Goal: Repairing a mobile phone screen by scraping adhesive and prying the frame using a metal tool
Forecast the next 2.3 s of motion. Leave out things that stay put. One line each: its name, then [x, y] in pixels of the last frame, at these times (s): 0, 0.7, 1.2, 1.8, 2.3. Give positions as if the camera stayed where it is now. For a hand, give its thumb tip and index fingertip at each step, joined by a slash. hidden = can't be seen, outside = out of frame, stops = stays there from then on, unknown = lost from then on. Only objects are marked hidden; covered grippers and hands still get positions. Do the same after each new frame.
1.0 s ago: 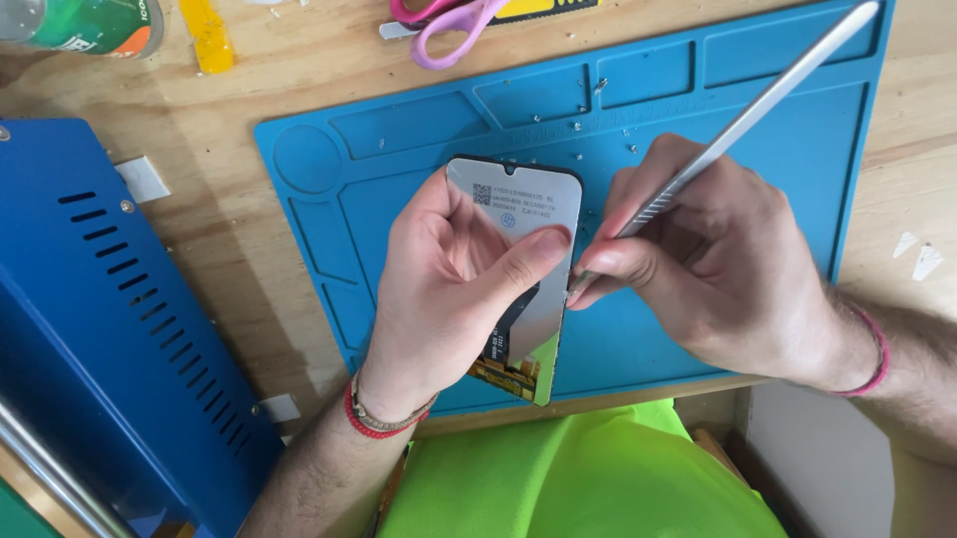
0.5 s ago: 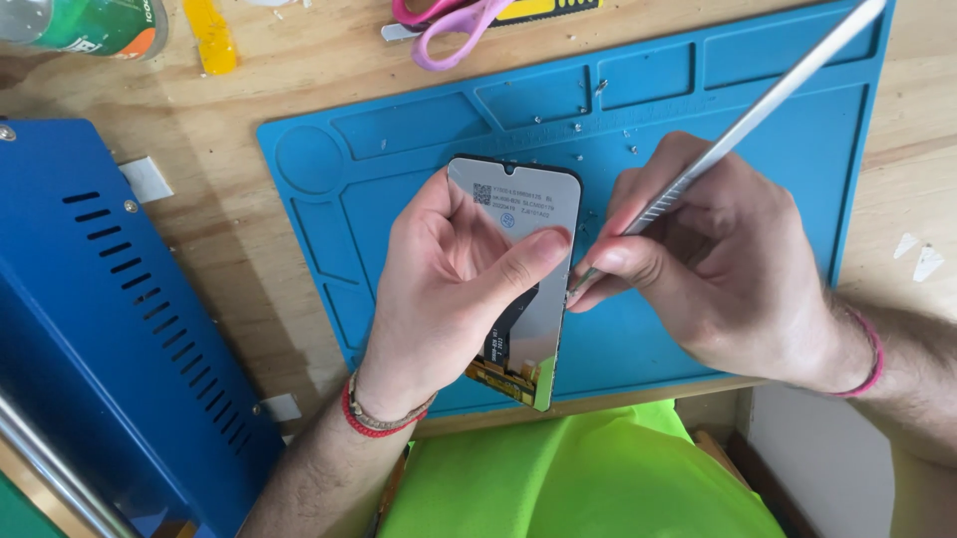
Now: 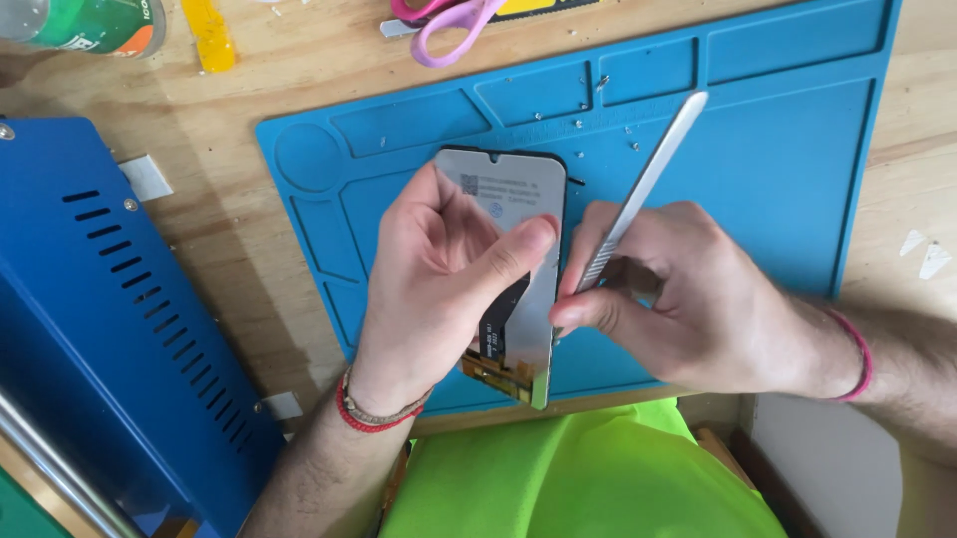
phone screen panel: [505, 273] [522, 245] [515, 251] [527, 252] [446, 208]
metal scalpel tool: [628, 212] [768, 105] [739, 115] [743, 114] [750, 173]
left hand: [544, 226]/[477, 232] [571, 259]/[524, 159] [569, 265]/[513, 176] [565, 256]/[517, 228] [476, 189]/[438, 146]
right hand: [553, 311]/[575, 306] [637, 189]/[661, 172] [627, 218]/[644, 194] [639, 208]/[649, 189] [596, 173]/[618, 149]

